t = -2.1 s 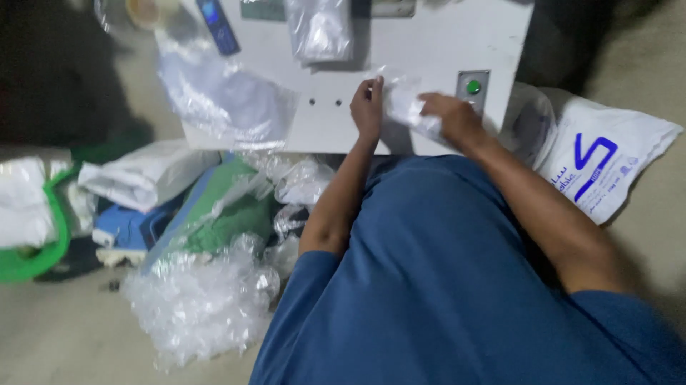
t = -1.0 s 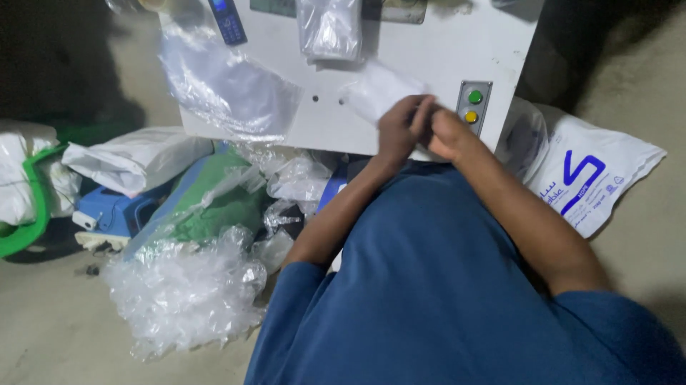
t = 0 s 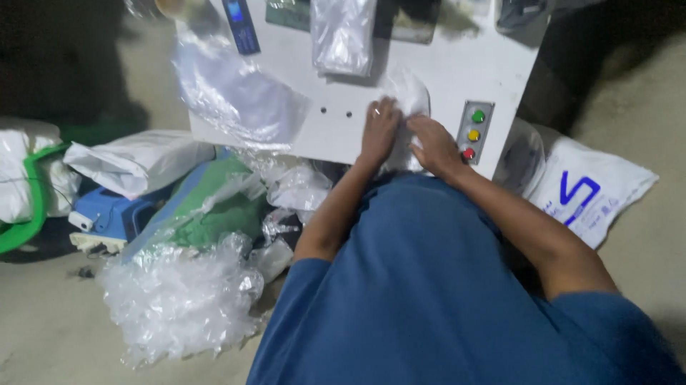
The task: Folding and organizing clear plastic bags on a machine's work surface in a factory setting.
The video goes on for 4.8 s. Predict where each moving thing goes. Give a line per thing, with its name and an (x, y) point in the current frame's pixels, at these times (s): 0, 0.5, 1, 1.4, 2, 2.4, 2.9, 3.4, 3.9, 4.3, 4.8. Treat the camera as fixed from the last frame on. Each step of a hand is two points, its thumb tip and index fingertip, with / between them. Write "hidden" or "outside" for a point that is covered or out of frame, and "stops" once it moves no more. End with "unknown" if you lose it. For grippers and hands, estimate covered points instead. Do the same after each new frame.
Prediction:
folded packet of clear plastic bags: (403, 120) (402, 130) (405, 143) (402, 140) (391, 94) (402, 99) (424, 128) (367, 56) (342, 13) (335, 13) (335, 28)
left hand: (396, 118)/(400, 110) (389, 114)/(387, 111) (398, 128)/(393, 121) (396, 121)/(387, 117) (391, 114)/(392, 113) (414, 114)/(414, 117) (403, 101)/(397, 97) (289, 46)/(294, 41) (331, 27)/(311, 14) (328, 32)/(304, 16) (366, 127)/(350, 119)
right hand: (407, 146)/(409, 122) (402, 158)/(393, 137) (407, 129)/(411, 120) (421, 109)/(423, 93) (534, 11)/(541, 25) (458, 74)/(460, 84) (422, 120)/(438, 110) (374, 49)/(393, 50) (346, 22)/(368, 32) (336, 23)/(365, 33) (410, 130)/(412, 152)

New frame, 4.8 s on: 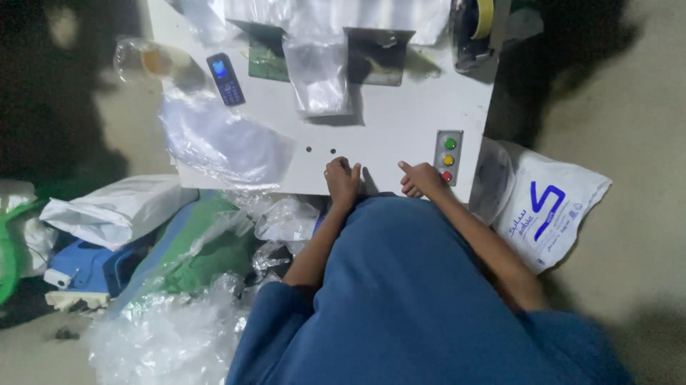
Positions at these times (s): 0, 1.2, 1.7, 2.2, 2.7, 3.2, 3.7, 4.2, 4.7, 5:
batch of clear plastic bags: hidden hidden (319, 26) (285, 27) (284, 55) (387, 125) (384, 110) stops
batch of clear plastic bags: hidden hidden (409, 13) (396, 14) (496, 32) (451, 97) (399, 211) (379, 179) (355, 143) (395, 146)
left hand: (356, 165)/(341, 160) (345, 148)/(345, 159) (209, 64)/(226, 66) (227, 25)/(236, 37) (292, 82)/(289, 73) (374, 117)/(363, 106) (371, 197)/(377, 207) (362, 173)/(344, 156) (350, 143)/(357, 146) (318, 142)/(323, 143)
right hand: (397, 166)/(401, 185) (403, 169)/(403, 183) (416, 126)/(419, 130) (415, 12)/(422, 15) (516, 64)/(541, 51) (481, 128)/(504, 120) (414, 188)/(413, 171) (392, 178)/(393, 165) (371, 160)/(378, 141) (380, 152)/(386, 136)

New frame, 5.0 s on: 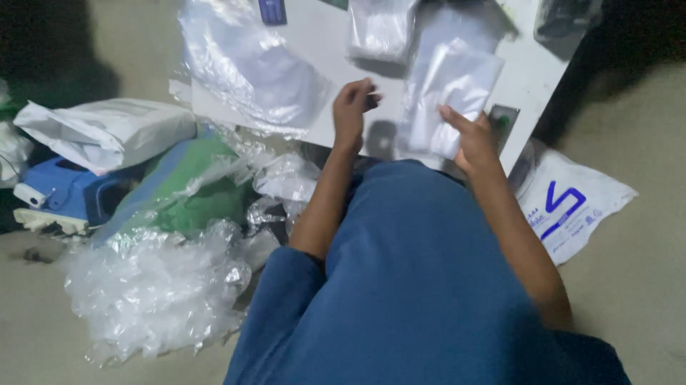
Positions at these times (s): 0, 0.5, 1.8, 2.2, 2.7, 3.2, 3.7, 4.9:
batch of clear plastic bags: (459, 98) (470, 99) (481, 116) (523, 106) (522, 138) (452, 122) (476, 99) (448, 140)
single clear plastic wrapper bag: hidden (295, 79) (322, 65) (336, 74) (359, 96) (420, 110) (426, 113) hidden
left hand: (368, 79)/(371, 82) (304, 86)/(306, 95) (343, 82)/(340, 87) (364, 91)/(360, 96) (384, 110)/(379, 115) (421, 95)/(419, 107) (430, 63)/(430, 77) (450, 87)/(438, 81)
right hand: (440, 103)/(448, 87) (451, 107)/(463, 94) (459, 122)/(482, 115) (501, 119)/(522, 113) (506, 142)/(522, 138) (448, 129)/(456, 119) (464, 102)/(481, 88) (475, 132)/(473, 121)

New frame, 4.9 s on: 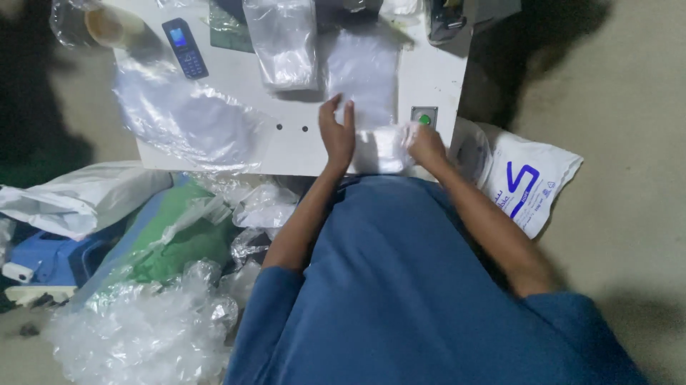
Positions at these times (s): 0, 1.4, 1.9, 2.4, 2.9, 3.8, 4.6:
batch of clear plastic bags: (362, 80) (375, 138) (375, 109) (391, 94) (364, 111) (381, 122) (381, 119)
batch of clear plastic bags: (383, 150) hidden hidden (346, 124) hidden hidden hidden
left hand: (355, 104)/(346, 101) (357, 129)/(334, 112) (364, 108)/(363, 110) (352, 148)/(353, 140) (351, 145)/(349, 119) (265, 132)/(258, 132) (243, 120)/(249, 125)
right hand: (405, 137)/(401, 128) (383, 130)/(384, 115) (387, 124)/(401, 103) (398, 113)/(411, 97) (369, 119)/(377, 101) (399, 120)/(405, 111) (404, 114)/(408, 110)

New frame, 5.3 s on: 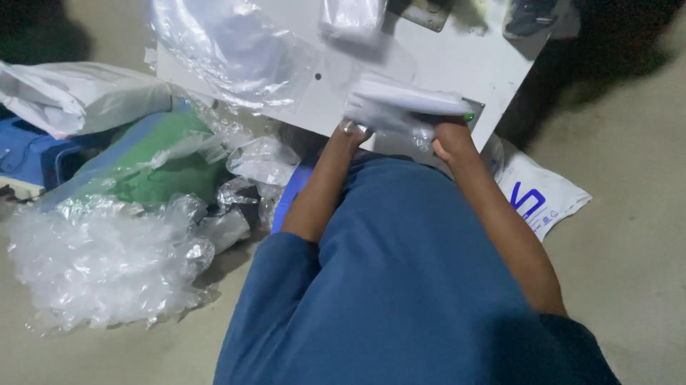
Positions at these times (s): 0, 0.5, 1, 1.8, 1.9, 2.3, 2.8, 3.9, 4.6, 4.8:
batch of clear plastic bags: (407, 105) (463, 146) (464, 131) (402, 102) (388, 105) (394, 112) (399, 122) (401, 117) (406, 73) (404, 75)
single clear plastic wrapper bag: (359, 80) (401, 98) (435, 99) (393, 99) (382, 103) (394, 112) (399, 122) (401, 117) (406, 73) (404, 75)
left hand: (384, 79)/(381, 79) (433, 103)/(429, 108) (457, 112)/(455, 110) (453, 115)/(451, 115) (426, 112)/(431, 102) (401, 97)/(406, 79) (404, 109)/(402, 98) (398, 95)/(395, 86) (397, 89)/(396, 82) (394, 87)/(395, 82)
right hand: (444, 103)/(448, 94) (472, 146)/(462, 139) (453, 140)/(455, 126) (420, 98)/(419, 92) (429, 89)/(432, 85) (413, 94)/(418, 70) (408, 117)/(419, 76) (411, 100)/(416, 92) outside/(542, 6) (549, 14)/(543, 35)

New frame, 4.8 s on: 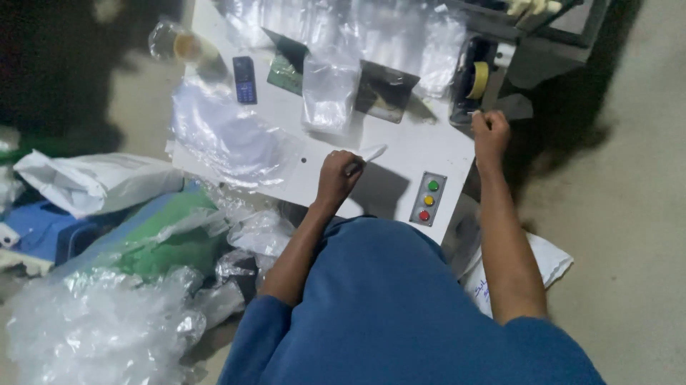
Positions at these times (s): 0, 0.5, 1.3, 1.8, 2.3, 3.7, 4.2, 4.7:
batch of clear plastic bags: (367, 158) (375, 172) (366, 158) (334, 88) (330, 105) stops
single clear plastic wrapper bag: (367, 158) (375, 172) (366, 158) (334, 88) (330, 105) stops
batch of clear plastic bags: (289, 19) (289, 19) (289, 19) (289, 19) (289, 19) (372, 141) (376, 128) (376, 128)
batch of clear plastic bags: (409, 41) (409, 41) (409, 41) (409, 41) (409, 41) (421, 123) (394, 221) (376, 168)
left hand: (362, 167)/(361, 164) (382, 171)/(381, 173) (314, 157)/(319, 163) (284, 105)/(282, 104) (240, 33)/(256, 47) (376, 155)/(354, 126) (367, 206)/(370, 208) (360, 170)/(339, 151)
right hand: (478, 109)/(477, 124) (397, 152)/(397, 167) (370, 152)/(382, 153) (346, 104)/(371, 92) (436, 99)/(439, 103) (468, 197)/(479, 174) (408, 222)/(399, 215) (392, 169)/(397, 166)

